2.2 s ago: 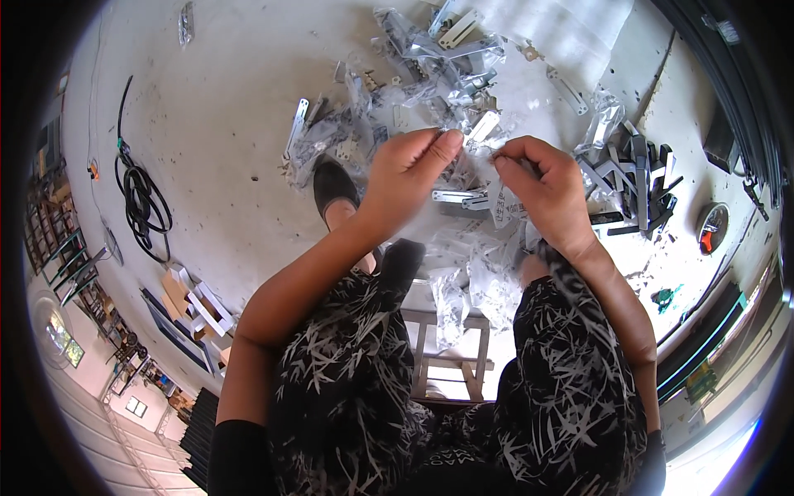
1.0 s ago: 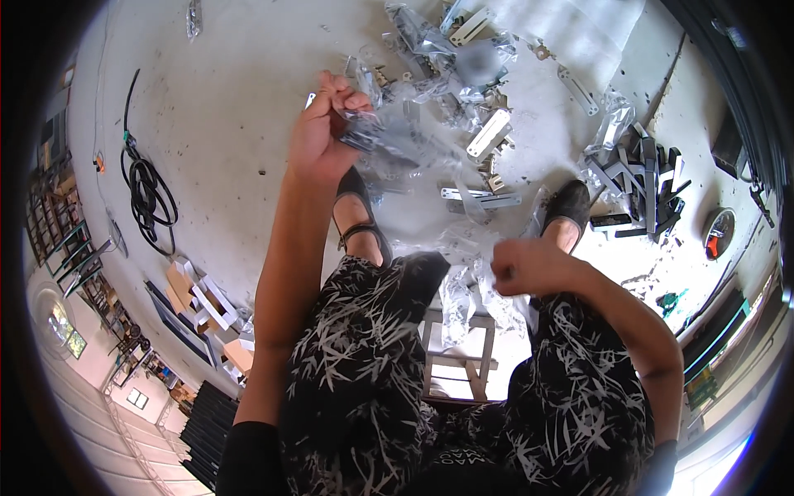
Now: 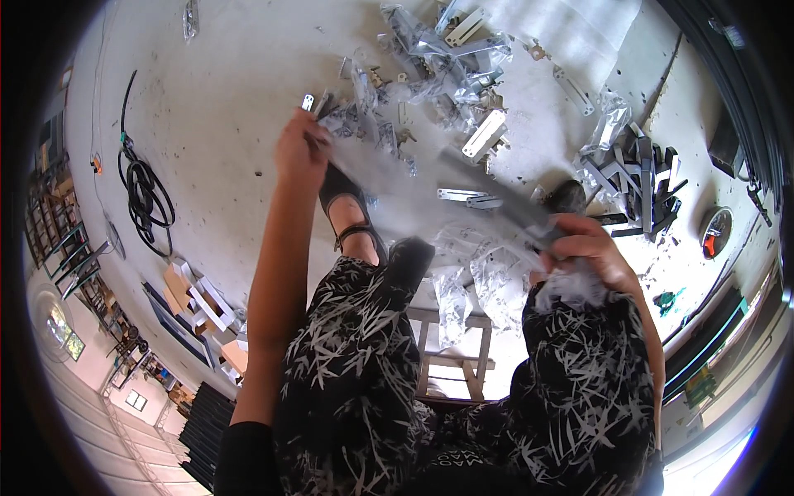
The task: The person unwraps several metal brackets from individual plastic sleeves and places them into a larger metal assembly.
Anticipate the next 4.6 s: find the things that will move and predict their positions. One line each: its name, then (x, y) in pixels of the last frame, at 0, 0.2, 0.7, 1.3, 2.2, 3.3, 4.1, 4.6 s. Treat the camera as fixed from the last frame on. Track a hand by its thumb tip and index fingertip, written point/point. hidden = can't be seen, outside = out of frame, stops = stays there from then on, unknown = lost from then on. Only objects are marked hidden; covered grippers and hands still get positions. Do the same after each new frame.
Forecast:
dark metal handle bracket: (502, 198) (634, 183) (647, 183) hidden hidden hidden hidden hidden
clear plastic sleeve: (375, 176) (467, 259) (476, 267) hidden hidden hidden hidden hidden
dark metal handle bracket: (368, 109) (368, 109) (376, 122) (448, 173) (472, 177) hidden (373, 149) (425, 173)
clear plastic sleeve: (367, 99) (367, 99) (379, 119) (443, 173) (474, 169) (474, 227) (358, 173) (432, 211)
left hand: (314, 113)/(315, 117) (425, 218)/(426, 216) (371, 107)/(350, 103) (426, 145)/(441, 138) (451, 157)/(450, 154) (490, 180)/(490, 185) (311, 112)/(320, 120) (395, 111)/(393, 140)
right hand: (560, 244)/(544, 236) (638, 209)/(618, 201) (680, 243)/(675, 236) (480, 178)/(485, 131) (476, 193)/(505, 185) (494, 210)/(510, 206) (498, 294)/(517, 285) (477, 202)/(486, 170)

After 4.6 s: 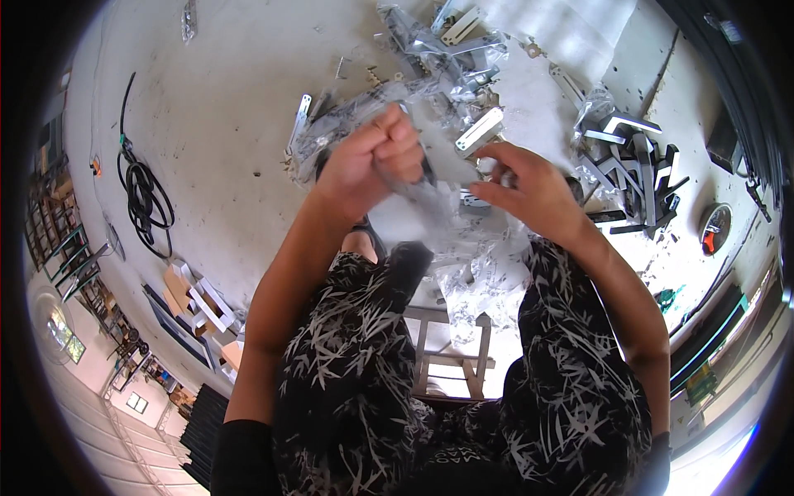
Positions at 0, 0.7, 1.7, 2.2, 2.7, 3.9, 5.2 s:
dark metal handle bracket: (422, 164) (528, 179) (644, 169) (644, 169) (644, 169) (644, 169) hidden
clear plastic sleeve: (431, 205) (439, 194) (438, 228) hidden hidden hidden hidden
dark metal handle bracket: (347, 114) hidden (339, 115) (449, 189) hidden (424, 177) (583, 149)
clear plastic sleeve: (357, 105) (357, 105) (351, 108) (454, 176) (480, 212) (399, 181) (437, 226)
left hand: (395, 108)/(392, 137) (381, 109)/(384, 140) (340, 132)/(332, 115) (413, 225)/(426, 194) (469, 202)/(471, 158) (363, 97)/(368, 110) (423, 182)/(413, 207)
right hand: (475, 197)/(484, 166) (519, 176)/(527, 176) (593, 189)/(586, 173) (481, 182)/(487, 148) (477, 182)/(484, 182) (459, 299)/(467, 294) (580, 146)/(575, 150)

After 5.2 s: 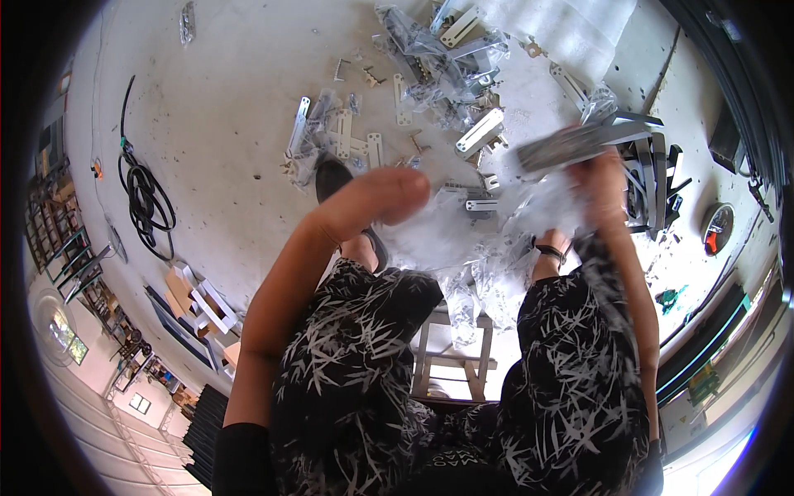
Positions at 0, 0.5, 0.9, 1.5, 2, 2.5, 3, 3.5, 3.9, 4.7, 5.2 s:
dark metal handle bracket: (577, 145) (636, 152) hidden hidden hidden hidden hidden hidden hidden hidden hidden
dark metal handle bracket: (473, 51) (473, 51) (436, 79) hidden hidden hidden (391, 165) (426, 175) (466, 128) (465, 177) (479, 167)
clear plastic sleeve: (465, 64) (465, 64) (431, 79) (455, 212) (472, 207) (465, 223) (383, 163) (404, 161) (461, 112) (468, 158) (499, 228)
left hand: (414, 189)/(405, 214) (414, 116)/(392, 95) (400, 110)/(398, 104) (448, 185)/(441, 176) (468, 189)/(467, 184) (479, 174)/(475, 186) (338, 90)/(350, 103) (359, 81)/(374, 104) (454, 138)/(456, 122) (421, 141)/(440, 134) (480, 213)/(471, 222)
right hand: (573, 143)/(568, 147) (640, 189)/(626, 200) (575, 164)/(567, 158) (477, 199)/(487, 188) (494, 194)/(515, 192) (473, 207)/(485, 206) (441, 326)/(448, 317) (458, 205)/(462, 178) (469, 182)/(497, 174) (492, 202)/(485, 193) (507, 218)/(492, 201)

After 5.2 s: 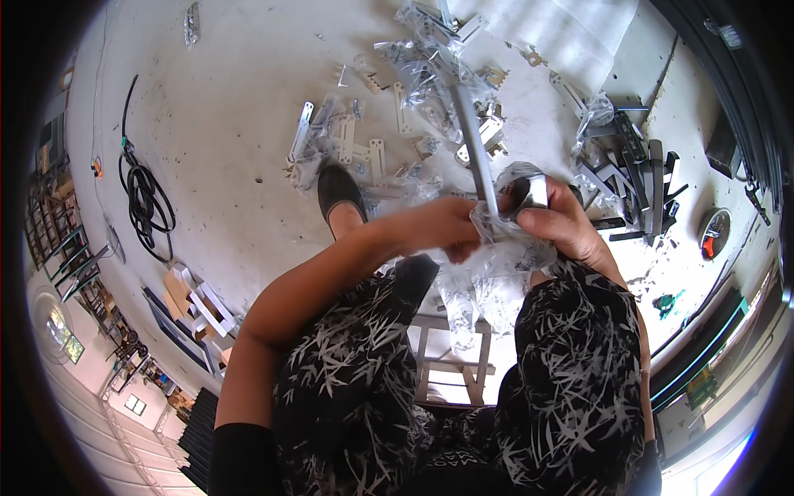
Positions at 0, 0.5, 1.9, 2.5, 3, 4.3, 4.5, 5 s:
dark metal handle bracket: (485, 174) (468, 197) hidden hidden hidden hidden hidden hidden
clear plastic sleeve: (502, 233) (491, 206) hidden hidden hidden hidden hidden hidden
dark metal handle bracket: hidden hidden (477, 191) (472, 180) (457, 207) (459, 105) (540, 123) (614, 169)
clear plastic sleeve: hidden hidden (475, 185) (475, 160) (464, 195) (490, 240) (470, 236) (482, 222)
left hand: (485, 218)/(476, 227) (450, 132)/(437, 104) (452, 161)/(452, 150) (456, 196)/(446, 191) (458, 186)/(454, 201) (439, 135)/(438, 149) (517, 139)/(508, 150) (471, 100)/(470, 92)
right hand: (513, 223)/(498, 207) (489, 228)/(495, 213) (497, 176)/(499, 182) (513, 170)/(511, 168) (479, 183)/(488, 182) (523, 233)/(524, 225) (497, 252)/(488, 238) (516, 238)/(502, 221)

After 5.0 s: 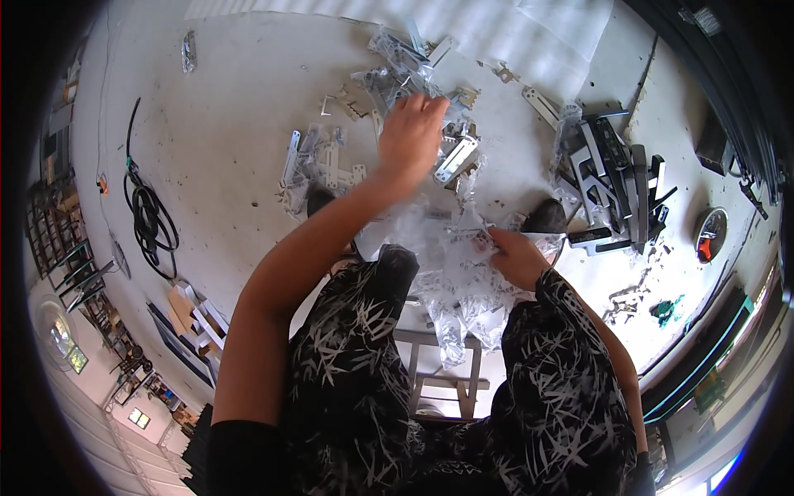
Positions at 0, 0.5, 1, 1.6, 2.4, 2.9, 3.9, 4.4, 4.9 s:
clear plastic sleeve: (465, 242) (499, 202) hidden hidden hidden hidden hidden hidden hidden
dark metal handle bracket: hidden (426, 134) (438, 172) (431, 193) (445, 200) (412, 197) (460, 217) stops
clear plastic sleeve: hidden (432, 126) (449, 162) (446, 185) (469, 177) (420, 188) (476, 234) (480, 227) (481, 242)
left hand: (448, 123)/(447, 115) (420, 110)/(421, 103) (432, 155)/(435, 141) (432, 161)/(445, 161) (449, 166)/(452, 166) (402, 149)/(401, 153) (462, 216)/(465, 203) (461, 212)/(467, 198) (461, 241)/(465, 231)
right hand: (498, 257)/(485, 240) (539, 197)/(529, 191) (499, 179)/(491, 170) (472, 184)/(478, 162) (473, 191)/(490, 185) (448, 235)/(454, 237) (488, 238)/(504, 235) (478, 225)/(499, 217) (488, 212)/(499, 213)

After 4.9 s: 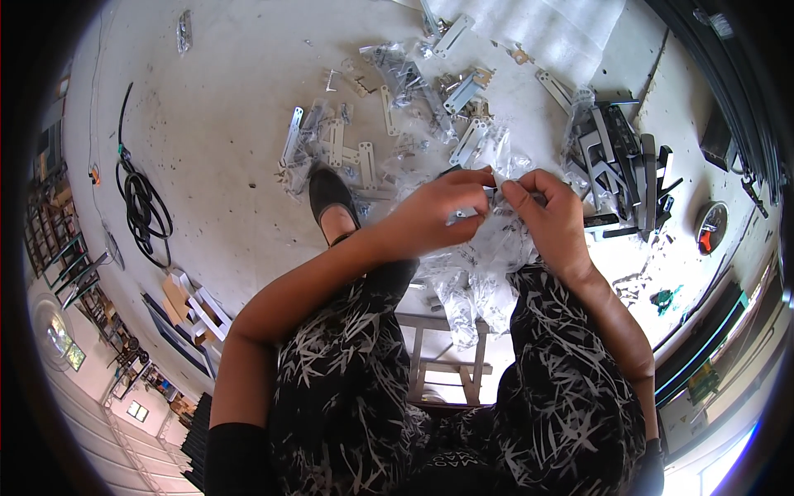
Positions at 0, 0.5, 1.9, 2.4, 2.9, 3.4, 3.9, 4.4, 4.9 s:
dark metal handle bracket: (489, 196) (500, 192) (582, 136) stops
clear plastic sleeve: (499, 223) (507, 219) (488, 237) (517, 233) hidden hidden hidden hidden hidden
dark metal handle bracket: (308, 134) (308, 134) hidden (316, 128) (377, 171) (391, 192) (423, 177) (427, 189) (423, 191)
clear plastic sleeve: (305, 140) (305, 140) (305, 140) (308, 132) (332, 168) (384, 181) (430, 193) (431, 187) (439, 215)
left hand: (478, 222)/(482, 212) (476, 201)/(484, 193) (547, 138)/(543, 126) (318, 139)/(304, 125) (379, 151)/(382, 150) (419, 185)/(417, 172) (432, 188)/(432, 176) (432, 190)/(436, 183) (441, 195)/(442, 184)
right hand: (506, 192)/(516, 194) (522, 189)/(517, 198) (497, 236)/(488, 225) (531, 198)/(519, 190) (440, 190)/(452, 168) (450, 183)/(460, 173) (460, 188)/(465, 191) (457, 203)/(464, 189) (473, 185)/(474, 176)

